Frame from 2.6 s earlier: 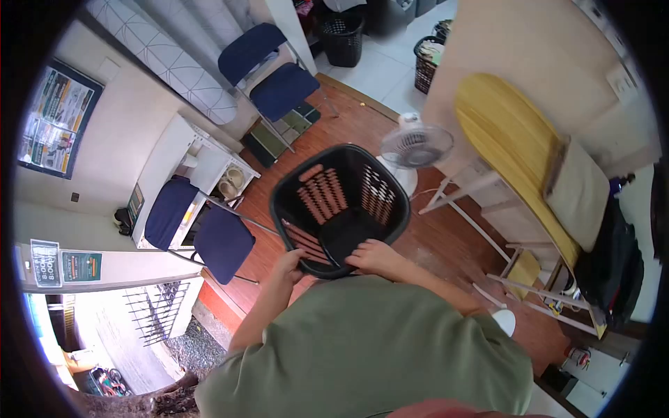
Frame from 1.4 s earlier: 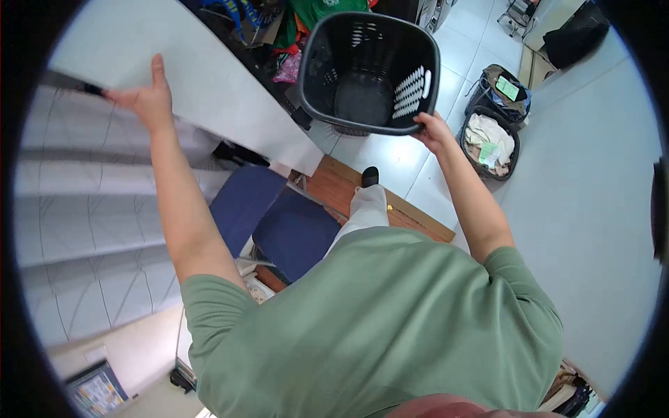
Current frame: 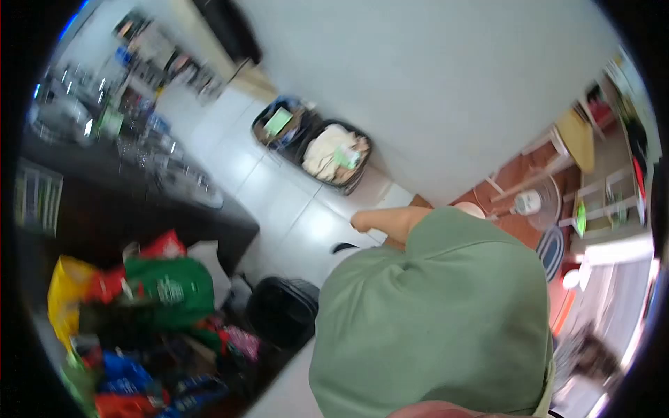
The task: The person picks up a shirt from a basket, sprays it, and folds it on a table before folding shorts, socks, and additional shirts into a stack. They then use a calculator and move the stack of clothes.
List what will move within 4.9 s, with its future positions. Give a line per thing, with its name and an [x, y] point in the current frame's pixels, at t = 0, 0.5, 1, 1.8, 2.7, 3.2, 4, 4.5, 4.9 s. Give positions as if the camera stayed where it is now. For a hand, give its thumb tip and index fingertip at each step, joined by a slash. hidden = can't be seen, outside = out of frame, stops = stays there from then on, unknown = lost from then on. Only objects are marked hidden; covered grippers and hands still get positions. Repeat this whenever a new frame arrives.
khaki trousers: [575, 93] [575, 93] [575, 93] [582, 99] [603, 106] [575, 116] [575, 106] stops
navy shorts with white stripes: hidden hidden [638, 150] [638, 150] [638, 150] [638, 150] [638, 150] [637, 150] [638, 120]
black shorts: hidden hidden hidden hidden hidden hidden hidden [630, 143] [633, 124]

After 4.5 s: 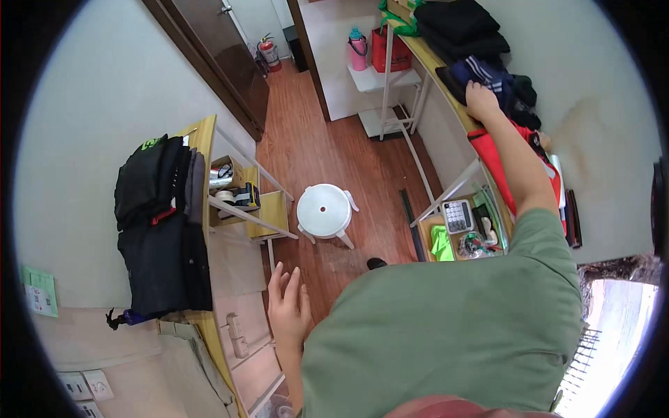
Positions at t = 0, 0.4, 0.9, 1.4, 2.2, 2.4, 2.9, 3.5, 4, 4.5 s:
navy shorts with white stripes: [483, 75] [421, 34] [208, 338] [171, 379] [169, 397] stops
charcoal shorts: hidden hidden [225, 340] [194, 411] outside outside [168, 404] outside outside hidden
brown shorts: hidden [406, 44] [216, 334] [193, 415] outside [202, 410] outside outside [152, 391] [194, 399]
black shorts: [455, 84] [404, 81] [217, 355] outside outside outside outside outside outside outside
left hand: [300, 288]/[296, 271] [351, 207]/[345, 179] [225, 355]/[209, 336] outside/[188, 415] outside outside/[191, 416] outside outside outside outside
right hand: [468, 99]/[472, 85] [431, 76]/[425, 57] [225, 342]/[213, 329] [151, 362]/[144, 366] outside [185, 414]/[182, 412] [190, 410]/[175, 403] outside [163, 415]/[157, 409] outside/[222, 417]

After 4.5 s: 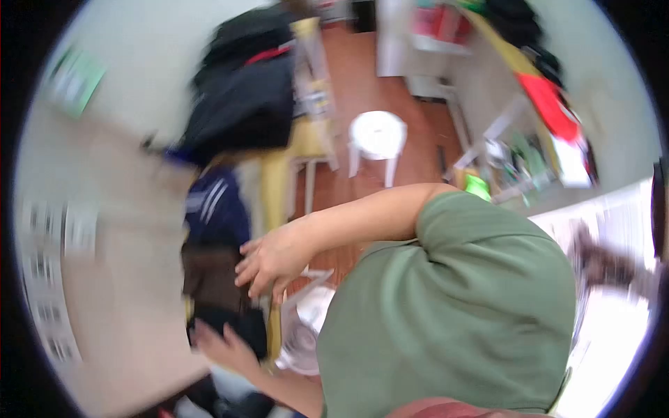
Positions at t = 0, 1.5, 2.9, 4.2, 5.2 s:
red shorts: [548, 104] [469, 109] [210, 228] hidden hidden
black ankle socks: hidden hidden hidden [559, 48] [528, 37]
gray socks: hidden hidden hidden [553, 53] [539, 42]
left hand: [222, 325]/[197, 322] [458, 91]/[478, 83] [229, 234]/[200, 231] [512, 47]/[516, 54] [517, 33]/[530, 46]
right hand: [284, 294]/[256, 287] [509, 124]/[497, 107] [232, 214]/[213, 209] [531, 58]/[530, 49] [537, 55]/[538, 53]

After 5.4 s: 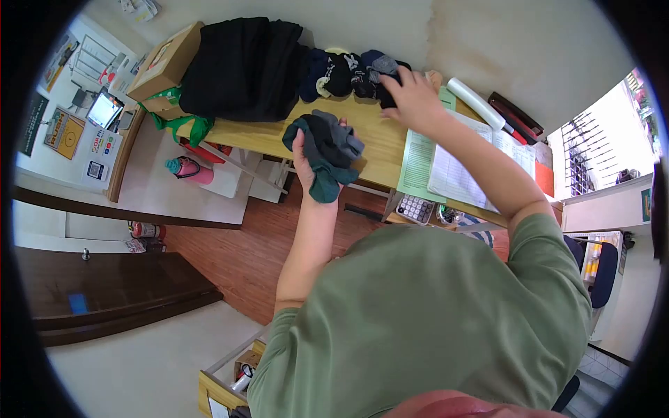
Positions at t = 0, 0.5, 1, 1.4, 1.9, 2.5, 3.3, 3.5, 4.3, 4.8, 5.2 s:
dark green socks: [319, 169] [330, 187] [281, 304] [342, 411] outside outside outside outside stops
black ankle socks: [324, 141] [338, 161] [270, 304] outside hidden hidden hidden hidden hidden hidden hidden
gray socks: [342, 136] [352, 155] [279, 273] outside outside outside hidden hidden hidden hidden hidden
black folded socks: [392, 89] [376, 146] [295, 234] [314, 407] outside outside outside hidden hidden hidden hidden
black and gray patterned socks: [362, 78] [362, 78] [346, 84] outside outside outside outside hidden hidden hidden hidden
black and cream socks: [334, 73] [334, 73] [334, 73] hidden hidden hidden hidden hidden [328, 71] [356, 138] [317, 219]
navy blue socks: [311, 76] [311, 76] [311, 76] [311, 76] [311, 76] [311, 76] [311, 76] [311, 76] [311, 76] [311, 76] [319, 140]
left hand: [296, 132]/[325, 115] [328, 140]/[347, 135] [284, 281]/[268, 239] outside/[295, 394] outside outside outside outside [365, 334]/[352, 324] [321, 172]/[344, 169] [305, 216]/[333, 195]
right hand: [382, 109]/[383, 83] [382, 168]/[376, 140] [358, 85]/[344, 65] [338, 401]/outside outside outside outside outside [341, 96]/[335, 69] [382, 169]/[366, 145] [346, 152]/[318, 144]

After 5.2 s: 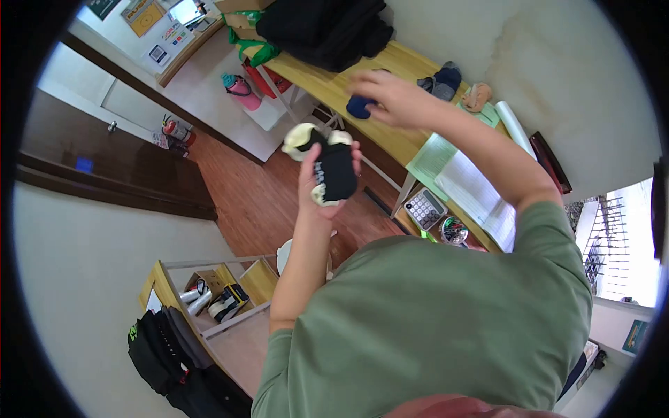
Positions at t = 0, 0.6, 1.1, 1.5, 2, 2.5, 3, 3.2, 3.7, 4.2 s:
black and cream socks: [326, 165] [297, 175] [308, 183] [307, 185] [303, 199] [247, 379] outside outside outside hidden
navy blue socks: [363, 104] [328, 167] [336, 173] [331, 171] [330, 179] [258, 329] outside outside stops
dark navy and black socks: [376, 40] [377, 38] [346, 146] [348, 146] [330, 159] [222, 372] hidden hidden hidden hidden
gray and blue socks: [441, 82] [441, 82] [441, 82] [409, 89] [358, 168] [269, 386] outside outside outside hidden
beige socks: [476, 97] [476, 97] [476, 97] [476, 97] [472, 95] [277, 271] outside hidden hidden hidden
left hand: [314, 145]/[346, 141] [271, 165]/[301, 141] [284, 168]/[320, 146] [288, 168]/[318, 143] [273, 189]/[300, 154] [231, 389]/[211, 356] outside outside outside outside
right hand: [373, 108]/[351, 90] [365, 56]/[369, 47] [378, 130]/[376, 127] [399, 105]/[398, 98] [467, 100]/[459, 83] [282, 255]/[263, 242] outside outside outside outside

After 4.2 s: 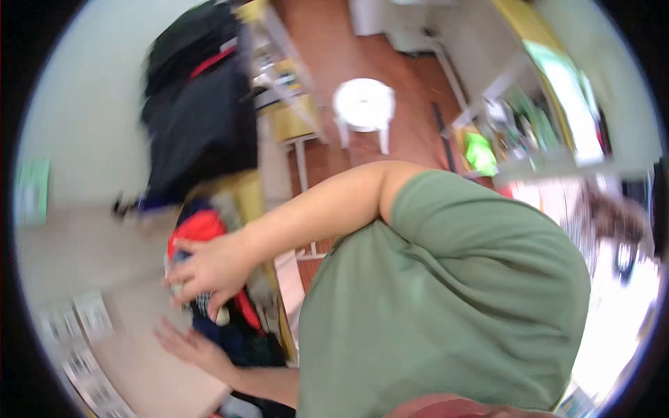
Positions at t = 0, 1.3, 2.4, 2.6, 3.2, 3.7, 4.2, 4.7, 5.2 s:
left hand: [191, 320]/[165, 314] [312, 34]/[321, 16] [481, 111]/[500, 96] [482, 108]/[500, 92] [471, 101]/[486, 79] [479, 108]/[498, 88] [484, 99]/[497, 93] [412, 73]/[421, 55] [281, 245]/[264, 225]
right hand: [219, 312]/[183, 299] [486, 119]/[493, 109] [489, 129]/[496, 125] [491, 130]/[496, 124] [491, 118]/[495, 114] [495, 120]/[505, 118] [494, 134]/[499, 129] [457, 142]/[454, 139] [285, 105]/[256, 96]

